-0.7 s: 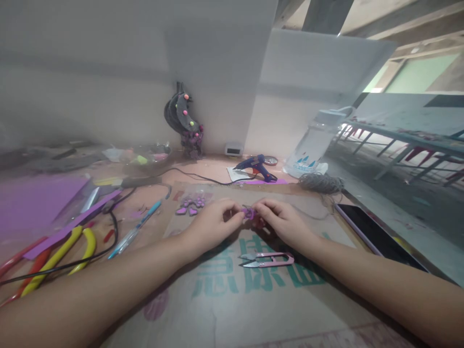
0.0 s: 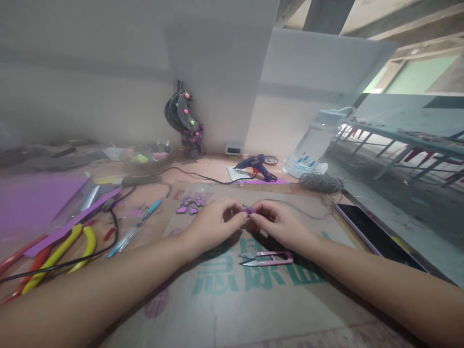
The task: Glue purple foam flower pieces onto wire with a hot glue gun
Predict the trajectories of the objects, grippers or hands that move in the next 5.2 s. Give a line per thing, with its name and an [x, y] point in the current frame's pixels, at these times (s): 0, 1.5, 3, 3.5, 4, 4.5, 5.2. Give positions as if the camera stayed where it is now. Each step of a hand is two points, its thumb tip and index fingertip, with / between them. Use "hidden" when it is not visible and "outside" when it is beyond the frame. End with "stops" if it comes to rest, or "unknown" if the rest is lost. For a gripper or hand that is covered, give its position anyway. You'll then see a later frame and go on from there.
pink thread snips: [269, 259] [269, 259] [269, 259] [269, 259] [269, 259] [254, 251] [271, 212]
left hand: [244, 214]/[242, 219] [244, 212]/[241, 219] [243, 208]/[241, 214] [244, 210]/[243, 217] [241, 205]/[242, 212] [241, 204]/[241, 211] [245, 215]/[243, 225]
right hand: [249, 215]/[250, 220] [249, 216]/[251, 219] [252, 207]/[251, 215] [251, 208]/[251, 215] [258, 205]/[259, 211] [260, 251]/[259, 258] [252, 215]/[255, 221]

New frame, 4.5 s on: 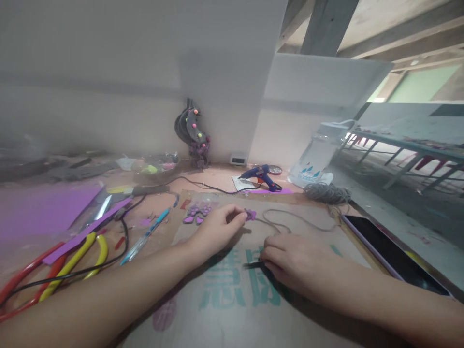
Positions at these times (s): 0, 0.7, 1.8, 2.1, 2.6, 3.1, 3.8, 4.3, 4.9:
purple foam flower on yarn-wrapped wire: [251, 215] [256, 228] [257, 223] [255, 223] [250, 218] [251, 222] [250, 218] [259, 224] [257, 222]
pink thread snips: [261, 264] [277, 224] [279, 220] [276, 221] [267, 219] [265, 219] [266, 218] [283, 220] [281, 222]
left hand: [247, 215]/[247, 222] [251, 226]/[249, 236] [251, 226]/[251, 225] [251, 225]/[249, 229] [246, 221]/[243, 226] [246, 223]/[244, 228] [246, 221]/[246, 226] [253, 224]/[253, 226] [248, 216]/[255, 214]
right hand: [267, 265]/[266, 272] [258, 226]/[261, 233] [262, 222]/[266, 230] [262, 222]/[263, 229] [270, 222]/[262, 212] [267, 224]/[260, 214] [268, 224]/[261, 212] [263, 221]/[264, 227] [266, 221]/[264, 224]

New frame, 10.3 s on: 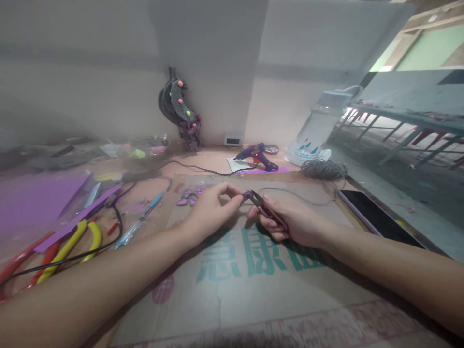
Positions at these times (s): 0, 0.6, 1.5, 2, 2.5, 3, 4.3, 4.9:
purple foam flower on yarn-wrapped wire: [247, 195] [247, 194] [246, 196] [249, 198] [247, 198] [251, 202] [244, 191] [252, 205]
pink thread snips: [268, 211] [267, 211] [262, 195] [262, 198] [264, 196] [270, 195] [253, 231] [253, 231]
right hand: [260, 194]/[253, 216] [259, 197]/[250, 222] [261, 203]/[254, 191] [262, 204]/[253, 193] [262, 203]/[253, 192] [255, 200]/[252, 205] [256, 219]/[248, 203] [254, 203]/[253, 212]

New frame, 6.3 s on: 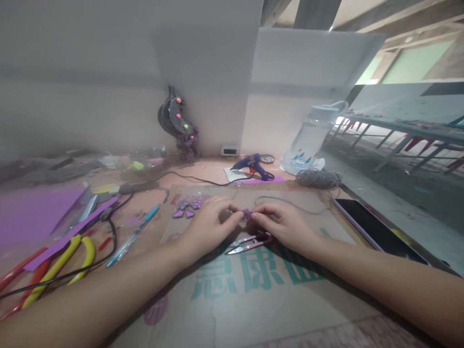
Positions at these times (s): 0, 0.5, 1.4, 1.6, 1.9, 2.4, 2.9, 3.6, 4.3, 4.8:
purple foam flower on yarn-wrapped wire: [246, 215] [243, 210] [244, 210] [241, 208] [240, 206] [238, 206] [238, 207] [237, 207] [241, 209] [241, 209]
blue hot glue gun: [252, 165] [252, 165] [257, 160] [271, 167] [291, 205] [281, 216] [280, 215] [278, 222] [270, 158] [266, 162]
left hand: [242, 213]/[240, 219] [239, 209]/[239, 216] [238, 210]/[238, 216] [237, 207]/[236, 215] [238, 204]/[234, 214] [236, 205]/[231, 214] [236, 204]/[232, 215] [235, 203]/[231, 214] [238, 207]/[235, 216] [238, 207]/[235, 215]
right hand: [252, 214]/[250, 224] [279, 183]/[278, 191] [252, 169]/[250, 166] [263, 176]/[260, 173] [276, 213]/[279, 211] [271, 226]/[274, 219] [269, 223]/[273, 217] [270, 229]/[274, 225] [264, 167]/[265, 166] unknown

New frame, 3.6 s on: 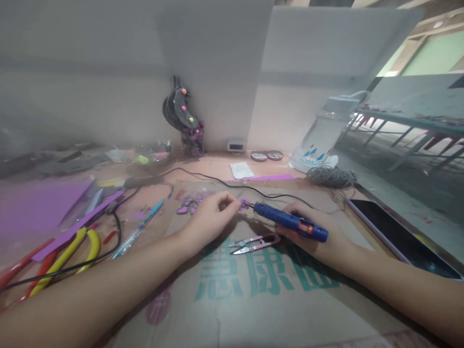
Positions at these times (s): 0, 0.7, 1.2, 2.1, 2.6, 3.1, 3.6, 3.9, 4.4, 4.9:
purple foam flower on yarn-wrapped wire: [244, 205] [248, 207] [248, 206] [252, 214] [254, 211] [256, 213] [252, 217] [253, 219] [252, 216] [251, 209]
blue hot glue gun: [289, 222] [282, 153] [276, 157] [266, 165] stops
left hand: [242, 201]/[238, 211] [245, 205]/[242, 214] [245, 205]/[242, 213] [248, 211]/[247, 212] [250, 217]/[256, 207] [251, 217]/[250, 214] [250, 210]/[246, 215] [251, 214]/[246, 220] [248, 211]/[247, 219] [245, 208]/[244, 215]
right hand: [279, 229]/[283, 225] [274, 163]/[274, 162] unknown

